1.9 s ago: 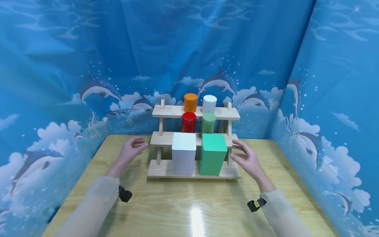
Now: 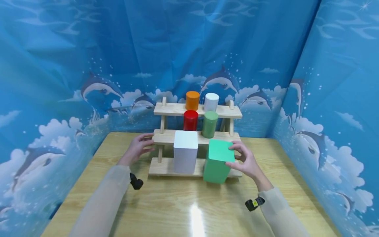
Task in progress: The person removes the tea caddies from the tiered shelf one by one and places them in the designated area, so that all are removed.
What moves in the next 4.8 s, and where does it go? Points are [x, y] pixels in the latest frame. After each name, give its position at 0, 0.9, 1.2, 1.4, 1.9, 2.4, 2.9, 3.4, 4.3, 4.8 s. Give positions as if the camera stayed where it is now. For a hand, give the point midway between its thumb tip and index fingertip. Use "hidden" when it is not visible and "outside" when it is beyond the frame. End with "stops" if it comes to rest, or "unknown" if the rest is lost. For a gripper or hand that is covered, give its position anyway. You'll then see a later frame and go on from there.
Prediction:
green square tea tin: [219, 161] [214, 172] [206, 176] [201, 178] [182, 179] [168, 180] [163, 181] stops
right hand: [228, 155] [224, 167] [216, 172] [209, 174] [191, 176] [175, 178] [170, 178] [170, 178] [195, 167] [202, 155]

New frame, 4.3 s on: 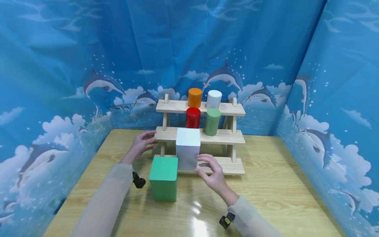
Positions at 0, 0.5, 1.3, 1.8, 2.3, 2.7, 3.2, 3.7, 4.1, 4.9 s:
white square tea tin: [188, 149] [188, 149] [188, 149] [189, 149] [192, 152] [195, 155] [199, 162] [197, 170] [194, 175] [192, 177]
right hand: [197, 165] [204, 153] [194, 141] [194, 143] [198, 146] [201, 149] [206, 158] [206, 167] [201, 172] [199, 175]

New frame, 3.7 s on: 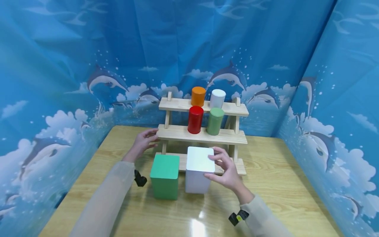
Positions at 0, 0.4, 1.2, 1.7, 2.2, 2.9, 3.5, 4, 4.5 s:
white square tea tin: [200, 169] [196, 175] stops
right hand: [208, 167] [203, 171] [201, 174] [202, 174] [202, 173] [217, 158] [224, 141] [222, 131] [221, 120]

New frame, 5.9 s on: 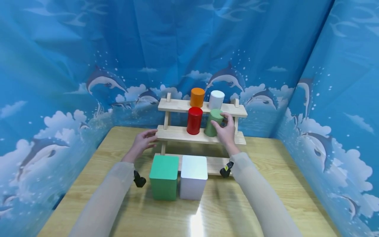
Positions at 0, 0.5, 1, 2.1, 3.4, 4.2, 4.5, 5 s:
light green cylindrical tea tin: [214, 122] [214, 124] [215, 127] [217, 142] [221, 175] [217, 184] stops
right hand: [216, 117] [217, 118] [219, 122] [222, 138] [226, 172] [222, 183] stops

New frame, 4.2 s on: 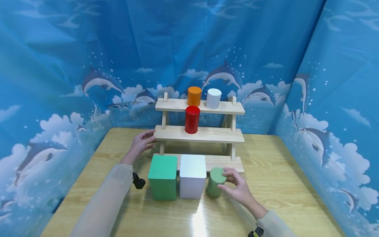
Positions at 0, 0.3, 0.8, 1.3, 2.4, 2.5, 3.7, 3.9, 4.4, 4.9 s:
right hand: [221, 181] [219, 183] [219, 182] [223, 176] [222, 158] [221, 154] [210, 124] [208, 121] [202, 117] [196, 113]

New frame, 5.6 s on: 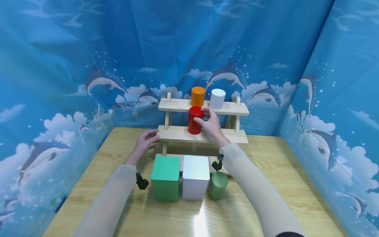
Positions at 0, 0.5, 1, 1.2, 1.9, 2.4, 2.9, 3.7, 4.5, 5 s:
red cylindrical tea tin: [195, 120] [196, 121] [199, 123] [201, 123] [208, 125] [212, 132] [218, 139] [228, 151] [239, 164] [239, 177]
right hand: [198, 113] [197, 113] [202, 114] [204, 115] [214, 118] [219, 125] [226, 132] [237, 146] [247, 161] [246, 176]

